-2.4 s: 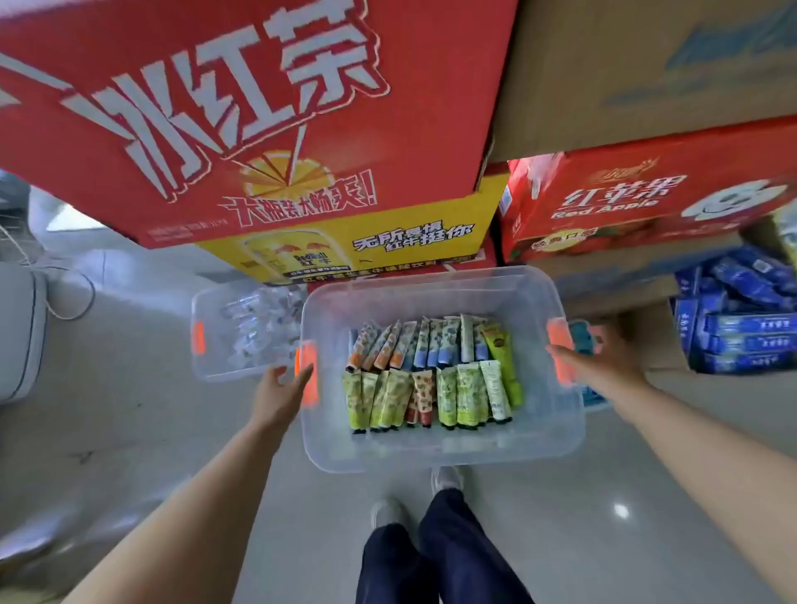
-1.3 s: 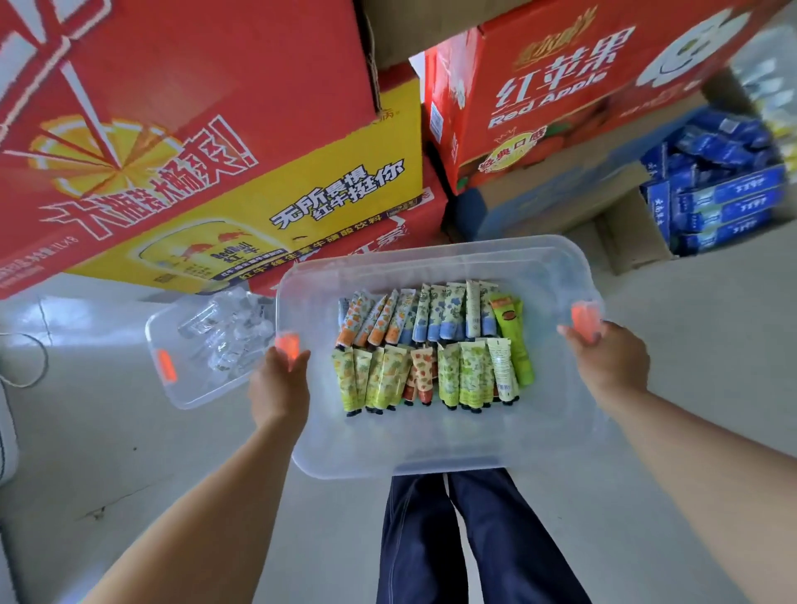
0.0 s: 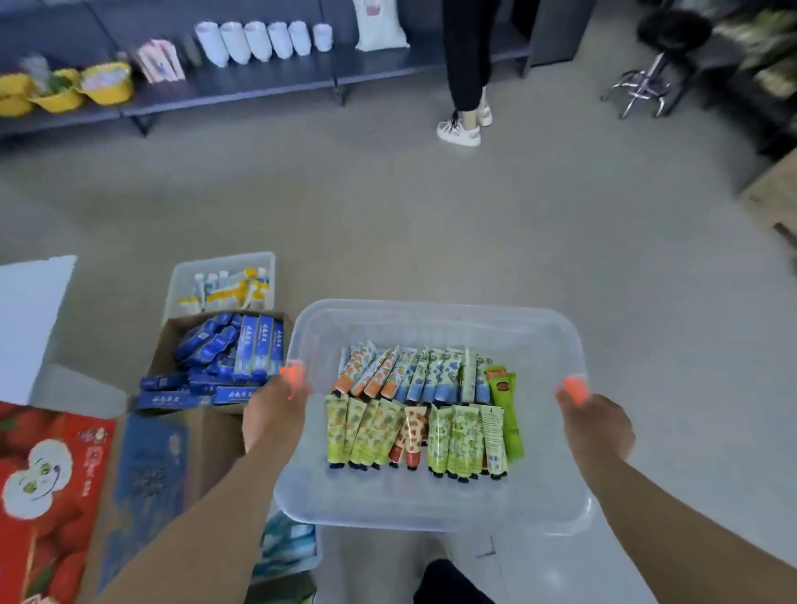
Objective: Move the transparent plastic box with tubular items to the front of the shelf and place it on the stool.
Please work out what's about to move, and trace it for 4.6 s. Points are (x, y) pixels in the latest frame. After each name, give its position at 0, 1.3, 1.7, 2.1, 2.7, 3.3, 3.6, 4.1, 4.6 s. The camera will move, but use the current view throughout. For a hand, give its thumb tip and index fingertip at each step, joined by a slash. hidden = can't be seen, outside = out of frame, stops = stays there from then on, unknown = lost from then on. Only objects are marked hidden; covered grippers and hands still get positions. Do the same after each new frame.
transparent plastic box with orange latches: (433, 416) (628, 100) (678, 20) outside outside outside outside outside outside
left hand: (294, 371)/(295, 401) (551, 41)/(534, 62) outside outside outside outside outside outside outside
right hand: (563, 383)/(573, 418) (736, 119)/(737, 132) (780, 30)/(782, 38) outside outside outside outside outside outside

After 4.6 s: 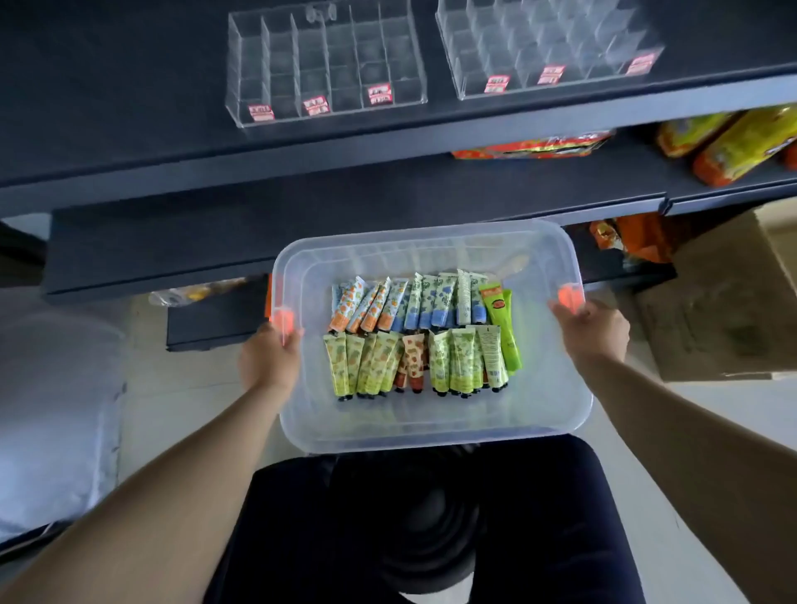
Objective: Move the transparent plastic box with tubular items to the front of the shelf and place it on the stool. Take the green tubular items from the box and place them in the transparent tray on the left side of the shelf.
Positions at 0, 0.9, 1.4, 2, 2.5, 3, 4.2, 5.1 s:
transparent plastic box with orange latches: (430, 338) (418, 361) (419, 365) (408, 359) (409, 357) (412, 355) (413, 343) (413, 343)
green patterned tube: (440, 362) (440, 362) (440, 362) (440, 362) (440, 362) (440, 362) (424, 369) (420, 166)
green patterned tube: (463, 361) (463, 361) (463, 361) (463, 361) (463, 361) (463, 361) (442, 366) (460, 173)
left hand: (292, 323)/(279, 347) (313, 332)/(310, 352) (312, 339)/(308, 356) (311, 330)/(310, 353) (313, 334)/(310, 349) (318, 331)/(300, 328) (426, 352)/(424, 346) (418, 147)/(423, 132)
right hand: (554, 299)/(569, 322) (502, 309)/(508, 327) (506, 309)/(507, 324) (499, 309)/(506, 324) (496, 309)/(511, 313) (496, 312)/(514, 301) (443, 358)/(442, 344) (472, 155)/(467, 145)

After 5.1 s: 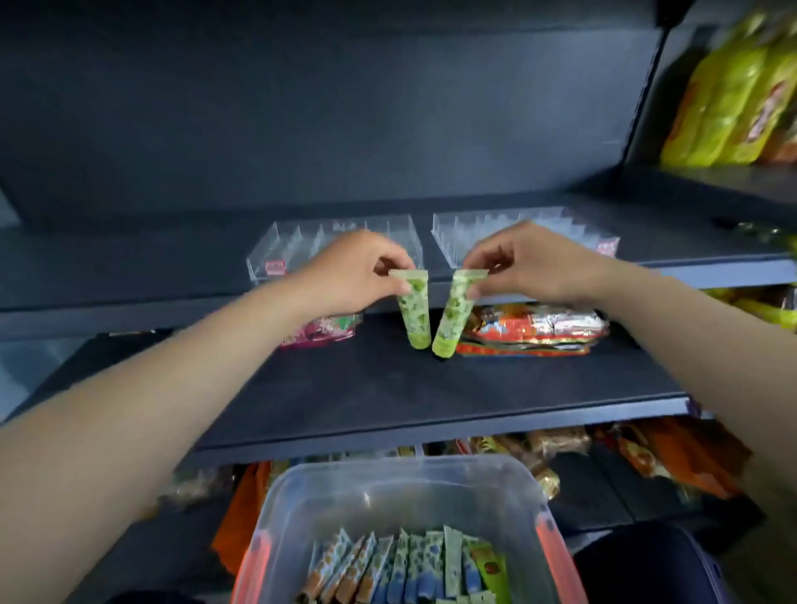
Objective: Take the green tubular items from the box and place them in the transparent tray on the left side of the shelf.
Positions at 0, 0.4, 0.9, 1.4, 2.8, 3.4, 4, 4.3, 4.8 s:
green patterned tube: (415, 309) (383, 158) (372, 194) (374, 198) (378, 199) (378, 199) (378, 199) hidden hidden
green patterned tube: (456, 314) (425, 148) (404, 194) stops
left hand: (412, 288)/(418, 280) (376, 128)/(384, 123) (370, 165)/(377, 165) (371, 171)/(380, 167) (373, 166)/(372, 141) (381, 281)/(383, 234) (402, 519)/(405, 485) (411, 589)/(414, 553) outside/(424, 600)
right hand: (465, 296)/(459, 287) (439, 120)/(430, 112) (407, 165)/(399, 163) (403, 170)/(396, 168) (414, 160)/(410, 138) (431, 302)/(412, 238) (440, 506)/(427, 457) (456, 562)/(452, 513) outside/(437, 589)

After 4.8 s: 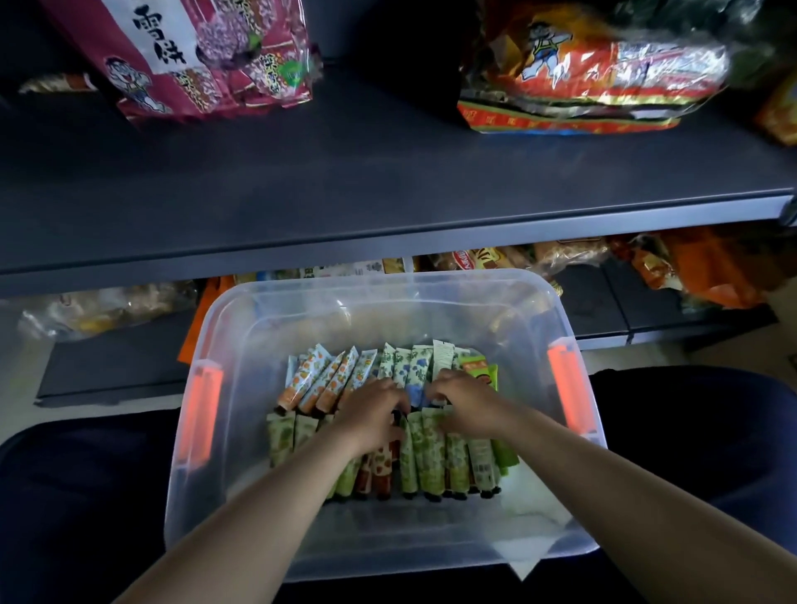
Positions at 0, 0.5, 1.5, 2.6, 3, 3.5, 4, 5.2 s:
green patterned tube: (418, 448) (418, 448) (404, 434) hidden outside outside outside outside
green patterned tube: (433, 452) (434, 453) (445, 429) hidden outside outside outside outside
right hand: (435, 422)/(424, 398) (435, 422)/(428, 410) (449, 415)/(444, 393) unknown

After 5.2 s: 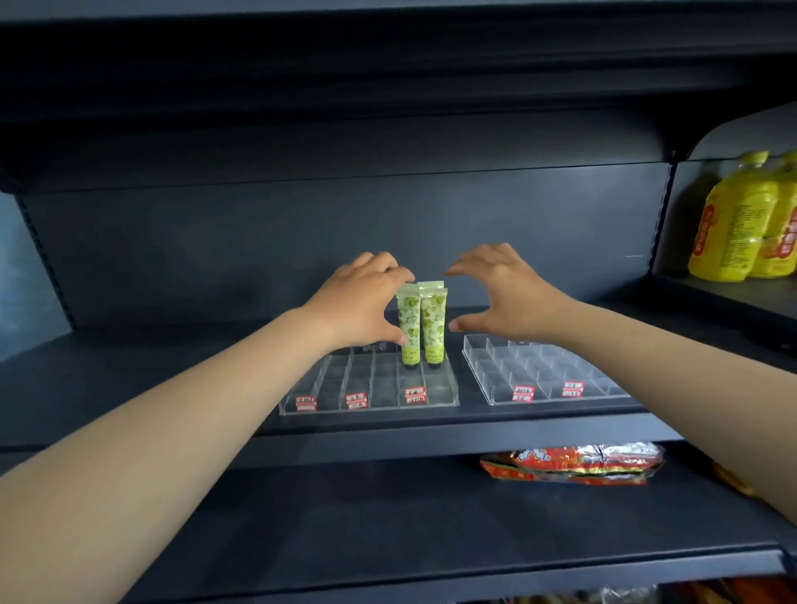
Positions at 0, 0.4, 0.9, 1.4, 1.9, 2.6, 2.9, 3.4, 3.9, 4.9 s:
green patterned tube: outside outside outside outside outside outside outside outside (436, 495) (407, 333)
green patterned tube: outside outside outside outside outside outside outside outside (502, 446) (435, 334)
left hand: (414, 336)/(418, 270) (438, 487)/(439, 399) outside outside outside outside outside outside (438, 452)/(443, 436) (411, 309)/(416, 304)
right hand: (446, 324)/(444, 265) (472, 465)/(465, 405) outside outside outside outside outside outside (506, 416)/(496, 402) (434, 313)/(429, 303)

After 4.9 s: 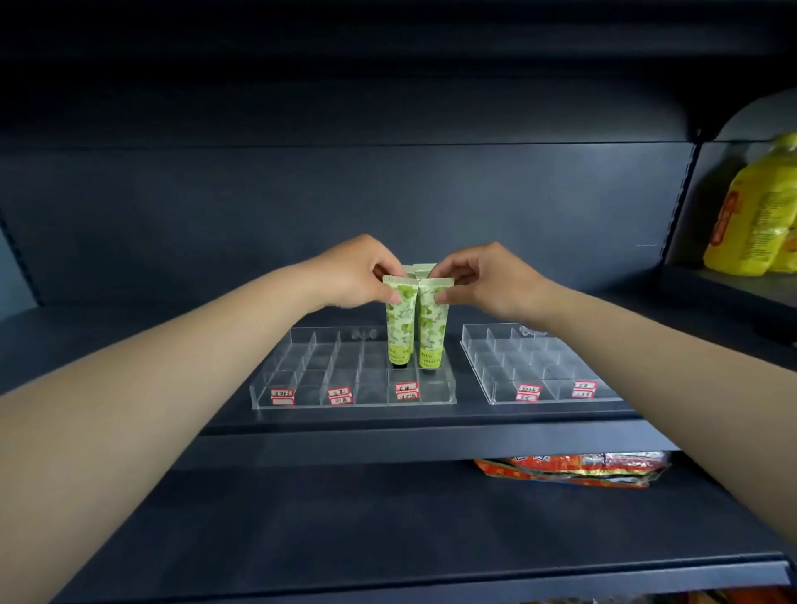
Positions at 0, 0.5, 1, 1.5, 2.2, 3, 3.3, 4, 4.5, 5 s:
green patterned tube: (400, 321) (403, 327) (406, 326) (405, 326) (409, 355) hidden hidden hidden hidden hidden
left hand: (405, 294)/(412, 289) (400, 302)/(407, 289) (403, 298)/(415, 282) (400, 291)/(409, 267) (429, 564)/(425, 507) outside outside outside outside outside
right hand: (431, 300)/(427, 288) (428, 299)/(424, 285) (436, 300)/(434, 283) (453, 294)/(452, 265) (478, 567)/(469, 477) outside outside outside outside outside

